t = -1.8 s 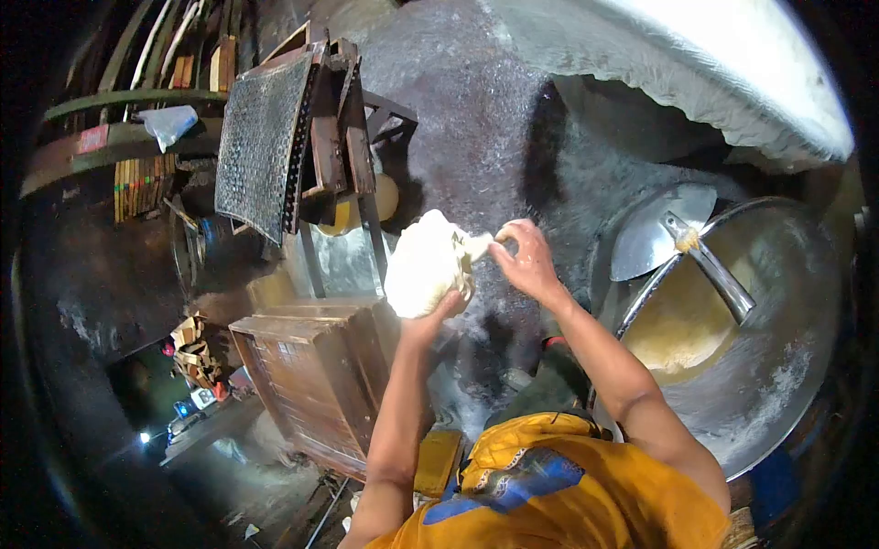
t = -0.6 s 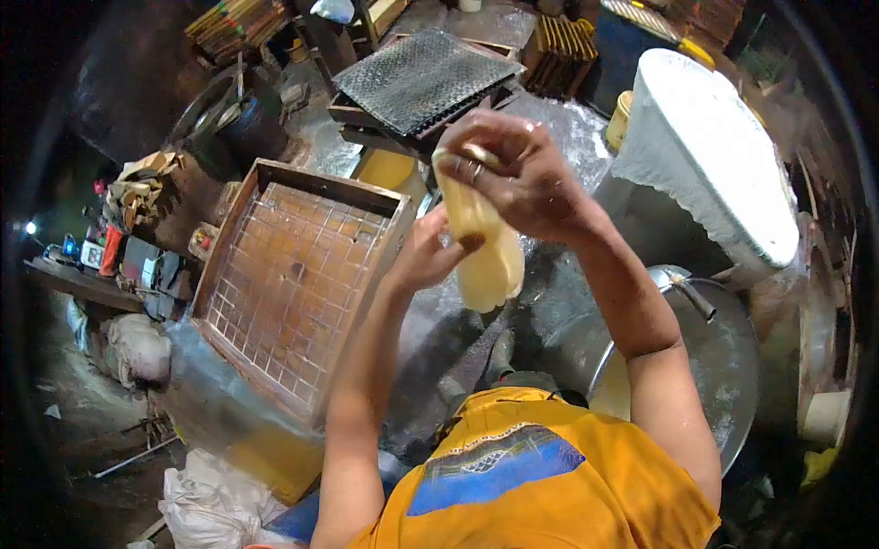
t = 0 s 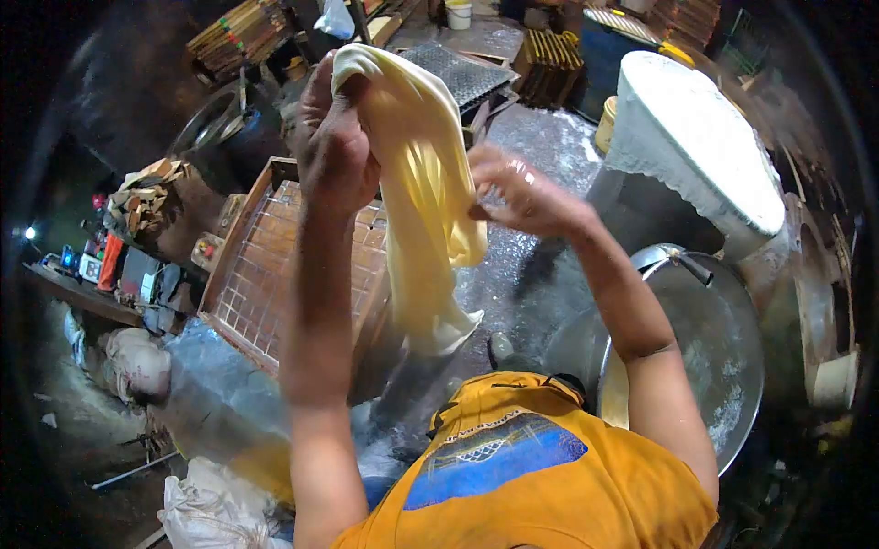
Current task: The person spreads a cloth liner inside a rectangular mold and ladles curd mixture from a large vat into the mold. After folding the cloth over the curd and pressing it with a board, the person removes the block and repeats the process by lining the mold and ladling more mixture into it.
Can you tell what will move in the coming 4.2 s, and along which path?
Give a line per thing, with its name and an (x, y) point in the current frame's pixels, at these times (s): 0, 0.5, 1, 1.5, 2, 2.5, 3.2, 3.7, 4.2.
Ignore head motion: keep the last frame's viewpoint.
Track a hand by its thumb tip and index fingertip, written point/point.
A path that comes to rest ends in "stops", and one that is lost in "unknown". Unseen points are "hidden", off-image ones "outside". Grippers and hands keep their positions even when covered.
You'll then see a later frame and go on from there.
cream cloth liner: (419, 199) (391, 214) (532, 200) (538, 218) (457, 182) (369, 217) (438, 255) (424, 251) (450, 285)
left hand: (353, 71)/(371, 64) (214, 77)/(285, 45) (456, 148)/(448, 112) (470, 126)/(461, 114) (263, 68)/(291, 31) unknown
right hand: (471, 213)/(464, 178) (486, 247)/(477, 239) (516, 100)/(515, 93) (478, 75)/(471, 69) (503, 189)/(496, 190) (502, 219)/(495, 209) (568, 44)/(556, 35) (555, 4)/outside (569, 76)/(567, 73)

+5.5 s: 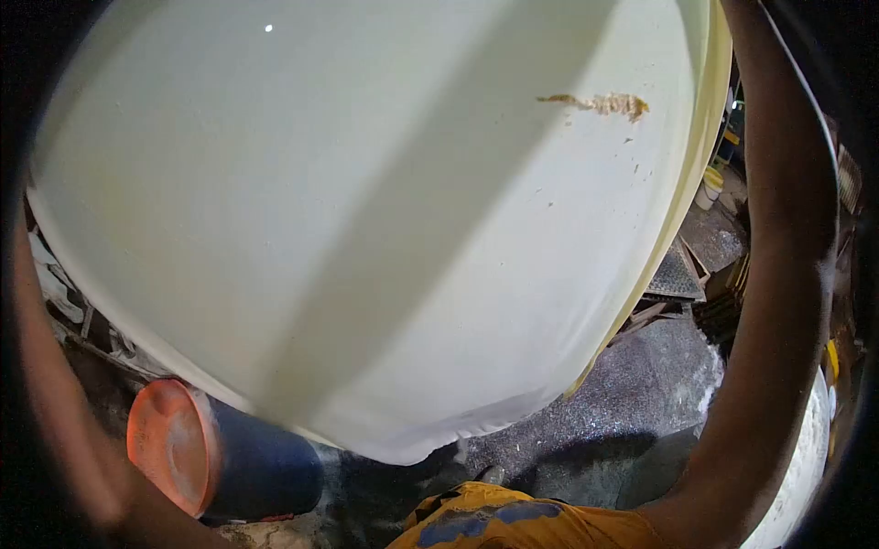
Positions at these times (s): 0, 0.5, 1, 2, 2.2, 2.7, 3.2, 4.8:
cream cloth liner: hidden hidden (405, 248) (446, 341) (428, 335) (426, 306) (440, 306) (440, 320)

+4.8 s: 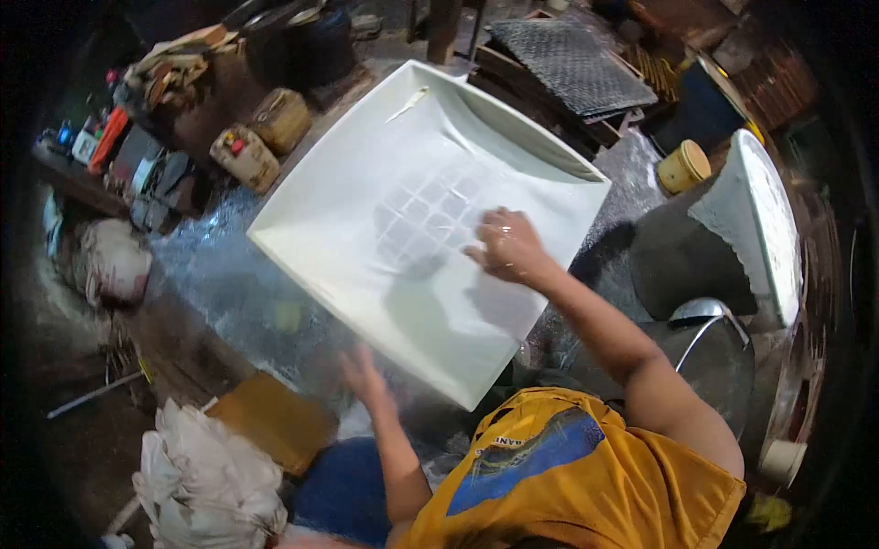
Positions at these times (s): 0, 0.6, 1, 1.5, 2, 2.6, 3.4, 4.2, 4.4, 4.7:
cream cloth liner: (426, 226) (458, 218) (453, 248) stops
large metal ladle: (707, 313) (707, 313) (707, 313) (730, 303) (658, 427) (650, 397) (618, 349) (703, 387) (731, 366) (696, 296)
left hand: (360, 346)/(347, 352) (420, 342)/(406, 341) unknown
right hand: (470, 252)/(484, 241) (596, 262)/(603, 252) unknown

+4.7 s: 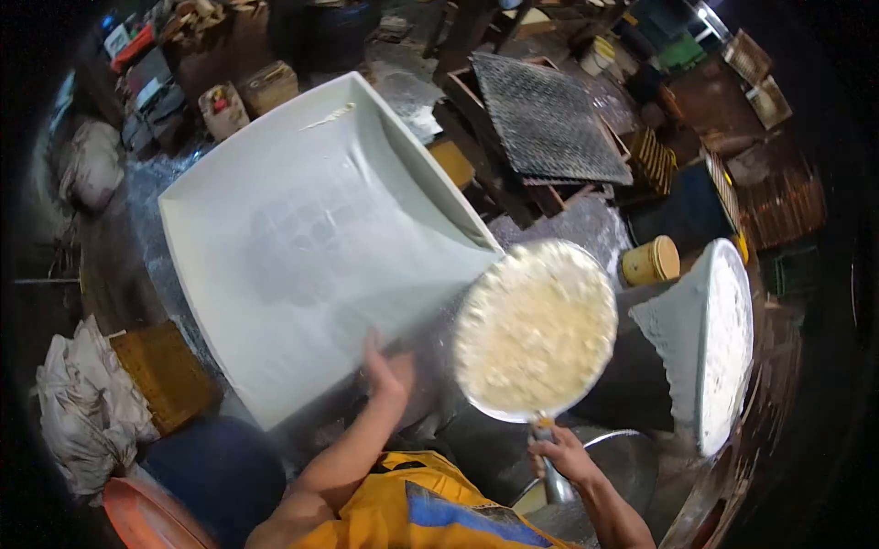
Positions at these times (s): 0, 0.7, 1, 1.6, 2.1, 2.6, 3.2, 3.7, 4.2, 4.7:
large metal ladle: (536, 332) (345, 132) (629, 102) (609, 474) (513, 471) (523, 517) (653, 480) (573, 315) (364, 200) (803, 286)
left hand: (375, 327)/(398, 322) (390, 325)/(395, 320) (389, 317)/(390, 314) (603, 401)/(598, 388) (601, 419)/(607, 400) (603, 419)/(610, 403) (589, 388)/(591, 366) (499, 383)/(496, 369) (450, 348)/(450, 343) (485, 343)/(470, 341)
right hand: (537, 460)/(534, 456) (377, 229)/(380, 227) (583, 233)/(599, 225) (582, 441)/(579, 444) (514, 453)/(516, 456) (506, 497)/(504, 496) (592, 502)/(592, 503) (585, 453)/(579, 457) (416, 277)/(415, 282) (716, 359)/(717, 357)

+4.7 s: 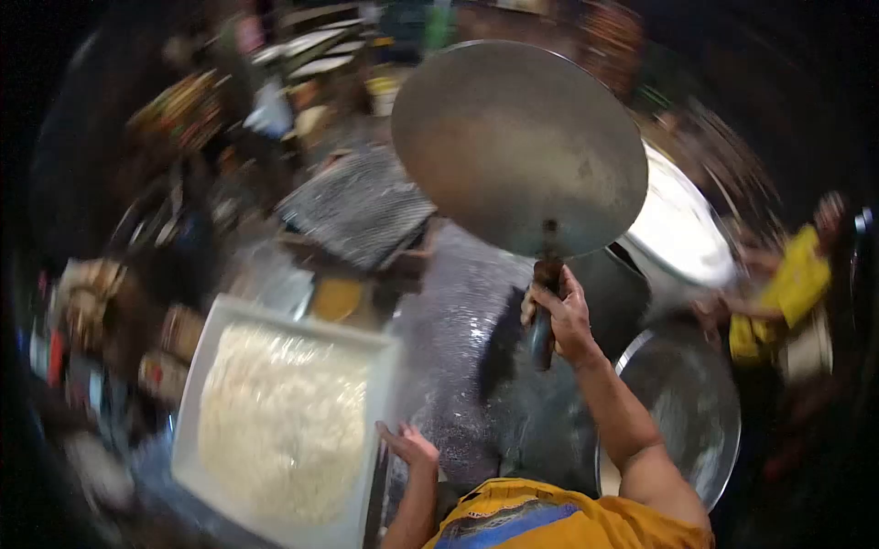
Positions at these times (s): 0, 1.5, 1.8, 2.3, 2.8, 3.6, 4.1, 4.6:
large metal ladle: (519, 151) (642, 461) (676, 428) (665, 352) (686, 341) (703, 201) (760, 365) (697, 465)
left hand: (381, 423)/(386, 423) (601, 377)/(592, 368) (610, 384)/(605, 372) (581, 403)/(567, 393) (666, 401)/(662, 388) (661, 410)/(649, 406) (726, 362)/(710, 357) (730, 374)/(726, 364)
right hand: (529, 288)/(534, 281) (621, 461)/(619, 462) (654, 442)/(653, 444) (667, 413)/(665, 412) (718, 375)/(716, 378) (726, 274)/(727, 265) (745, 381)/(744, 382) (696, 448)/(695, 446)

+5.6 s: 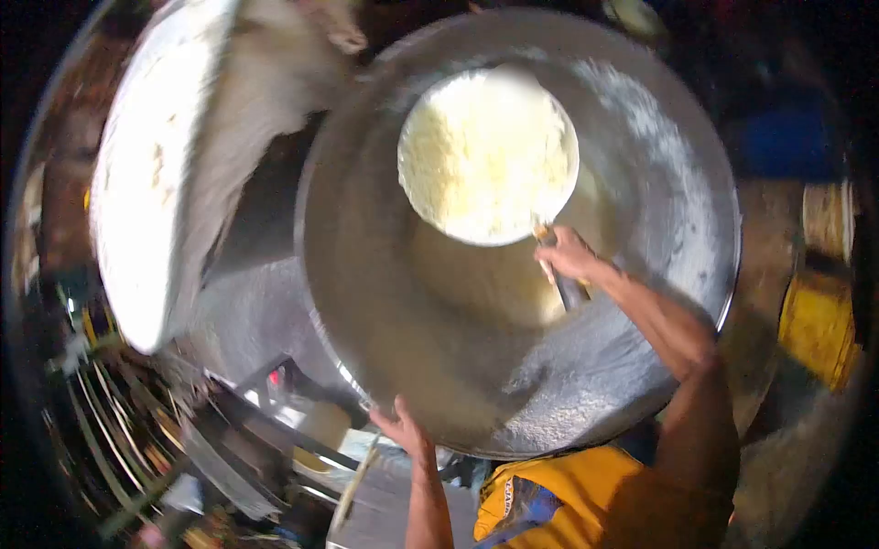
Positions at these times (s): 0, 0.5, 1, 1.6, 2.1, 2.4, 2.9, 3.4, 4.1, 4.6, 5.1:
large metal ladle: (488, 158) (341, 533) outside outside (617, 185) (654, 223) (607, 141) (526, 136) (530, 190) (520, 187) (475, 521)
left hand: (398, 398)/(381, 395) (456, 500)/(456, 493) (552, 499)/(558, 492) (487, 495)/(488, 488) (386, 424)/(379, 413) (434, 329)/(410, 331) (426, 344)/(398, 351) (432, 333)/(407, 343) (429, 344)/(404, 343) (498, 460)/(483, 444) (568, 342)/(550, 332)
right hand: (538, 255)/(539, 250) outside outside outside (578, 276)/(583, 285) (617, 227)/(612, 226) (579, 165)/(578, 168) (548, 185)/(546, 190) (686, 265)/(686, 258) (718, 190)/(718, 183) (564, 468)/(573, 457)

